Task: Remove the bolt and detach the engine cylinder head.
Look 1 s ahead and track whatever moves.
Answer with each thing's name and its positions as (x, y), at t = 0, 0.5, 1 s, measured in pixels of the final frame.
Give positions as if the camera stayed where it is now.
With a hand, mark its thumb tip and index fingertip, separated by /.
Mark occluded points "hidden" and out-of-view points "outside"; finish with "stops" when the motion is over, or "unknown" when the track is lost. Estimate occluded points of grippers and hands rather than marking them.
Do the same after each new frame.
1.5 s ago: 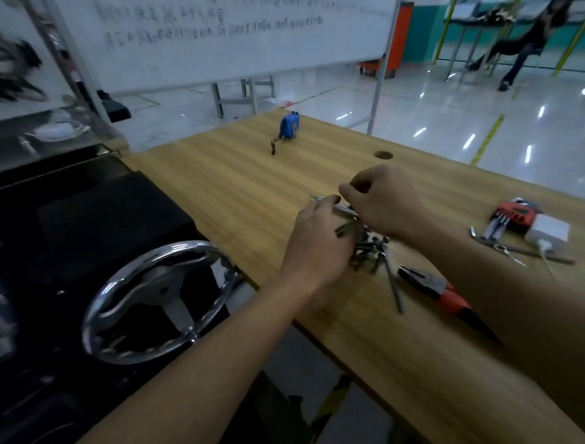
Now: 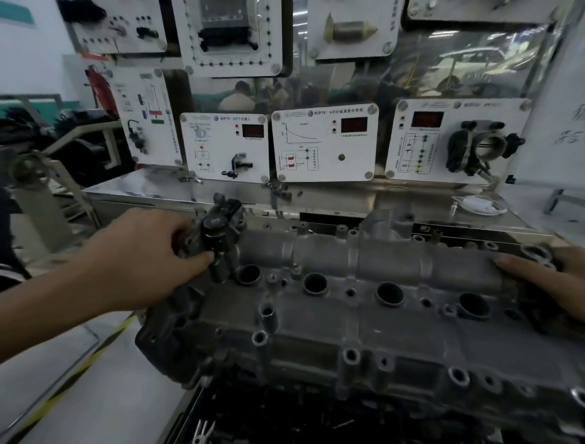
gray metal cylinder head cover: (361, 311) (389, 231) outside
left hand: (213, 250)/(180, 260) (225, 148)/(199, 171) outside

